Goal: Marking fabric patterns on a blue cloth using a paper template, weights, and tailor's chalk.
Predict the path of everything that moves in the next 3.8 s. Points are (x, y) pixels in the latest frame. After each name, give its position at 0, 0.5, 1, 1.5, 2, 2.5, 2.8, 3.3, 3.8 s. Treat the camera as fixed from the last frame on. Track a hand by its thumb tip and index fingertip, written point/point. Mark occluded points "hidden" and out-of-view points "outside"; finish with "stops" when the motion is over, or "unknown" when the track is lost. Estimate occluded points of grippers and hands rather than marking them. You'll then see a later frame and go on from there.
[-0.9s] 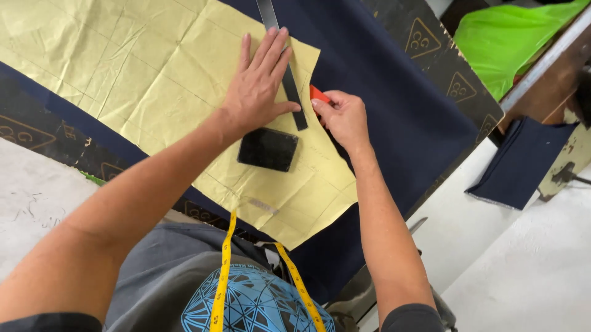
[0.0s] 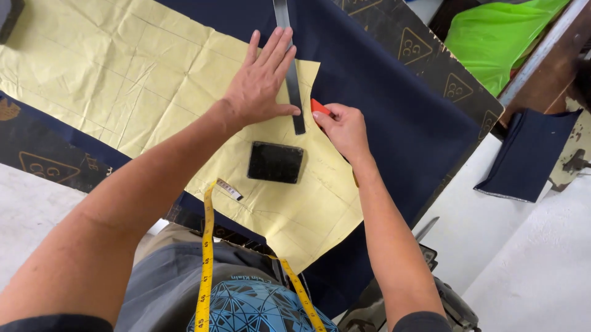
red tailor's chalk: (319, 108) (320, 101) (323, 96) (325, 89) (337, 61) (253, 196) (251, 245) (288, 269) (315, 287)
dark metal ruler: (289, 53) (302, 55) (316, 54) (322, 55) (327, 47) (320, 71) (333, 74) (157, 124) (167, 142)
yellow paper template: (166, 97) (166, 97) (166, 97) (166, 97) (166, 97) (198, 105) (204, 117) (190, 129) (218, 136)
left hand: (301, 113)/(296, 46) (301, 114)/(312, 47) (300, 112)/(327, 51) (297, 111)/(332, 55) (296, 109)/(336, 44) (307, 72)/(324, 67) (319, 51)/(324, 53) (164, 107)/(163, 105) (217, 168)/(226, 163)
right hand: (315, 114)/(316, 125) (314, 107)/(314, 116) (316, 98)/(314, 110) (324, 89)/(318, 98) (342, 58)/(334, 65) (262, 196)/(266, 190) (249, 248)/(249, 242) (247, 251)/(249, 248) (318, 291)/(321, 280)

